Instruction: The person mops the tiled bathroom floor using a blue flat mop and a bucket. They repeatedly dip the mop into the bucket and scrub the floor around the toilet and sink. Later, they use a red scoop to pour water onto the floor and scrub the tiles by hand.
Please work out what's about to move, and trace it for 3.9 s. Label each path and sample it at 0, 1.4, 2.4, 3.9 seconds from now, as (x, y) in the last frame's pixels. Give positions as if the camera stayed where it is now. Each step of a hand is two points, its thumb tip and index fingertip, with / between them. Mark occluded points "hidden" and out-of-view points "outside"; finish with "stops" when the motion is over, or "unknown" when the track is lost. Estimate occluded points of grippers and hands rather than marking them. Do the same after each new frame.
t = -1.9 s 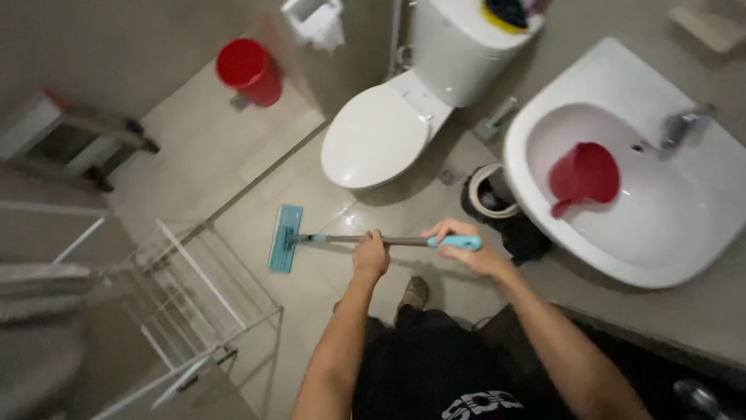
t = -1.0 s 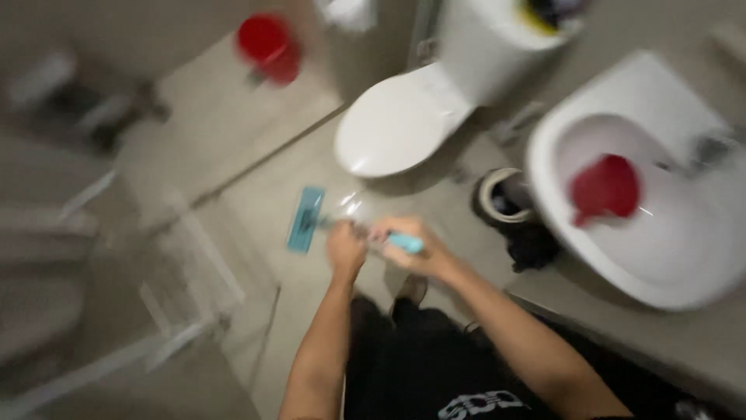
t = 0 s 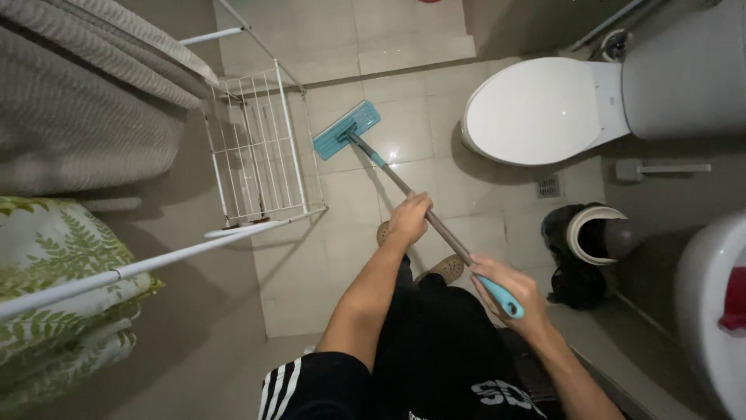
blue flat mop: (410, 195) (383, 170) (390, 129) (374, 137)
left hand: (420, 216)/(426, 209) (407, 180)/(397, 180) (409, 129)/(406, 129) (399, 134)/(405, 127)
right hand: (472, 280)/(473, 268) (420, 227)/(436, 227) (392, 123)/(392, 110) (354, 108)/(358, 111)

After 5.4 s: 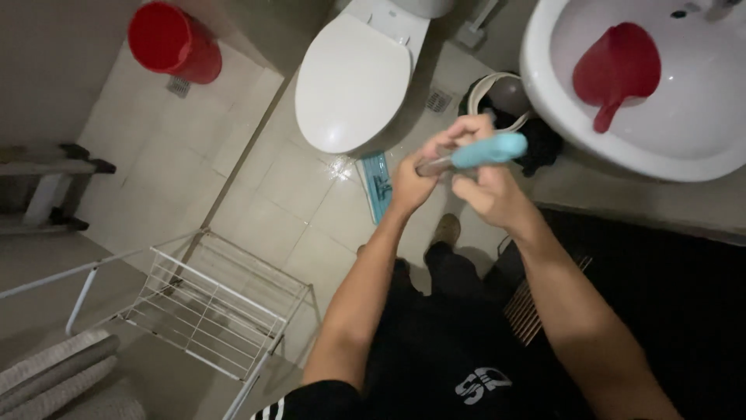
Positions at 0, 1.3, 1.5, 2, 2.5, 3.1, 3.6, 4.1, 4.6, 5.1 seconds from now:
blue flat mop: (424, 169) (452, 139) (446, 140) (445, 140) (424, 159) (414, 169) (407, 184) (354, 274) (295, 262) (381, 258)
small swing-lid trash bin with black liner: (498, 103) (501, 105) (499, 107) (496, 169) (483, 234) (468, 289) stops
left hand: (442, 168)/(435, 160) (463, 139)/(463, 126) (455, 139)/(456, 127) (458, 144)/(453, 132) (435, 163)/(434, 151) (427, 175)/(428, 164) (420, 184)/(421, 180) (314, 279)/(301, 263) (158, 309)/(178, 318) (329, 299)/(322, 301)
right hand: (456, 173)/(456, 136) (505, 127)/(499, 122) (507, 131)/(503, 131) (493, 192)/(490, 192) (472, 254)/(467, 253) (461, 307)/(459, 304) (470, 306)/(472, 304) (392, 255)/(396, 236) (307, 255)/(307, 246) (400, 246)/(399, 241)

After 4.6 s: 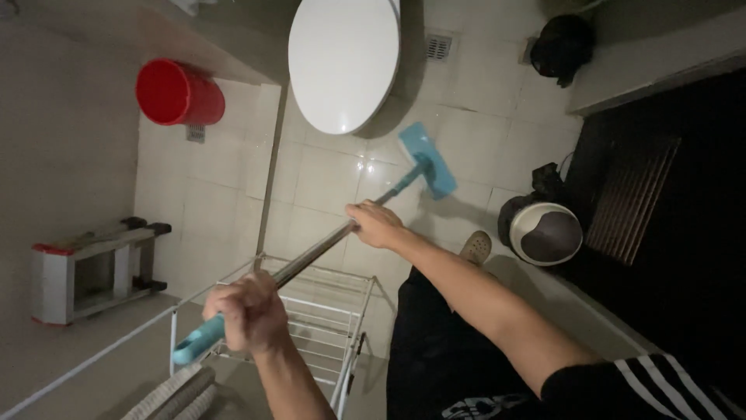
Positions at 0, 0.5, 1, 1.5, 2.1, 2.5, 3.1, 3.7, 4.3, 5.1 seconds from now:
blue flat mop: (344, 231) (434, 204) (388, 191) (466, 147) (459, 39) (494, 80) (443, 45) (487, 90) outside outside
left hand: (218, 301)/(243, 308) (389, 251)/(384, 257) (324, 232)/(322, 246) (435, 165)/(426, 179) outside/(455, 11) (494, 44)/(475, 70) (435, 2)/(415, 25) (481, 62)/(456, 81) outside/(477, 8) outside
right hand: (357, 229)/(353, 220) (451, 195)/(447, 189) (400, 189)/(400, 181) (473, 148)/(473, 142) (451, 61)/(456, 63) (487, 103)/(495, 99) (436, 71)/(442, 70) (480, 122)/(487, 112) (515, 49)/(500, 10) outside

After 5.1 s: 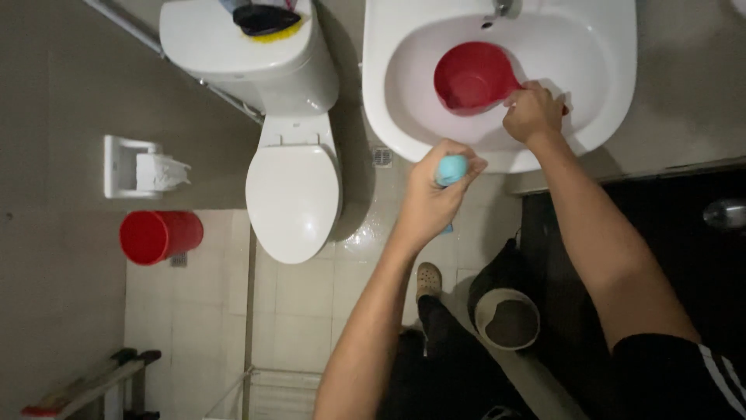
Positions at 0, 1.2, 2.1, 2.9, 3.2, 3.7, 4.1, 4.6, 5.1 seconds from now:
blue flat mop: (449, 181) (434, 175) (457, 227) (412, 256) (401, 257) (398, 273) (400, 261) (390, 279) (392, 275)
left hand: (478, 168)/(472, 162) (461, 152)/(454, 152) (465, 223)/(464, 207) (424, 252)/(416, 240) (424, 244)/(414, 240) (416, 257)/(412, 252) (422, 250)/(412, 239) (417, 250)/(413, 247) (421, 244)/(422, 243)

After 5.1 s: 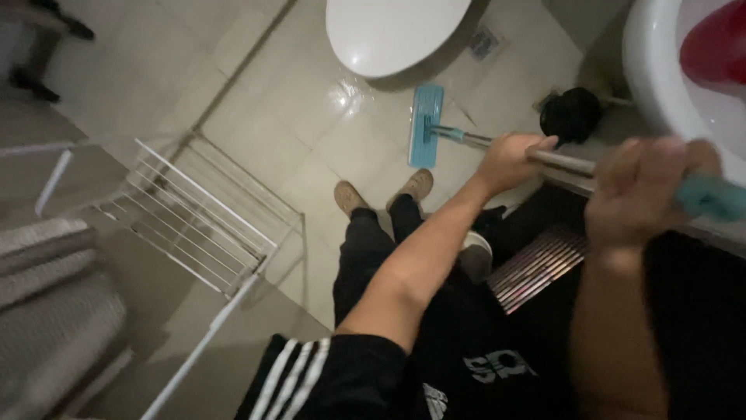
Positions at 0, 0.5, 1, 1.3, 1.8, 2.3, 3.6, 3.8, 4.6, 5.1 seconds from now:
blue flat mop: (539, 155) (540, 146) (481, 170) (425, 182) (328, 176) (333, 152) (402, 163) (419, 152) (638, 67) (702, 85)
left hand: (556, 150)/(547, 150) (553, 141)/(535, 147) (491, 154)/(478, 163) (435, 176)/(431, 176) (352, 169)/(348, 166) (355, 147)/(350, 145) (404, 160)/(391, 156) (424, 159)/(412, 150) (630, 87)/(619, 77) outside
right hand: (677, 132)/(658, 169) (683, 127)/(672, 159) (543, 191)/(541, 197) (479, 206)/(475, 226) (341, 244)/(351, 240) (373, 242)/(381, 236) (506, 197)/(508, 193) (538, 185)/(533, 181) outside outside

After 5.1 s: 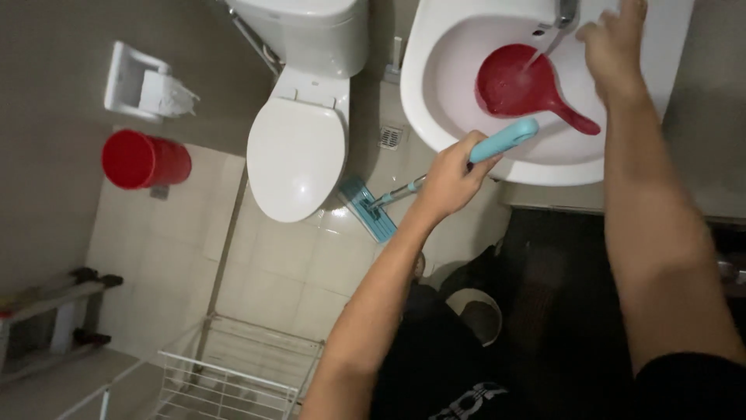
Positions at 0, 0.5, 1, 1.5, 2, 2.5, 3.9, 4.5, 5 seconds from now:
blue flat mop: (437, 177) (440, 179) (441, 192) (422, 206) (394, 222) (390, 213) (369, 181) (360, 178) (362, 179)
red water scoop: (520, 83) (520, 83) (517, 82) (537, 89) (512, 220) (480, 238) (452, 213) (460, 191) (465, 154)
left hand: (497, 157)/(489, 154) (496, 167)/(487, 162) (486, 187)/(484, 176) (453, 202)/(450, 197) (414, 221)/(410, 216) (404, 220)/(403, 211) (377, 178)/(376, 174) (369, 177)/(368, 174) (370, 178)/(370, 174)
right hand: (585, 41)/outside (566, 26)/outside (541, 135)/(550, 120) (570, 146)/(579, 141) (525, 280)/(534, 290) (476, 287)/(483, 285) (451, 233)/(452, 236) (448, 221)/(458, 206) (453, 206)/(461, 183)

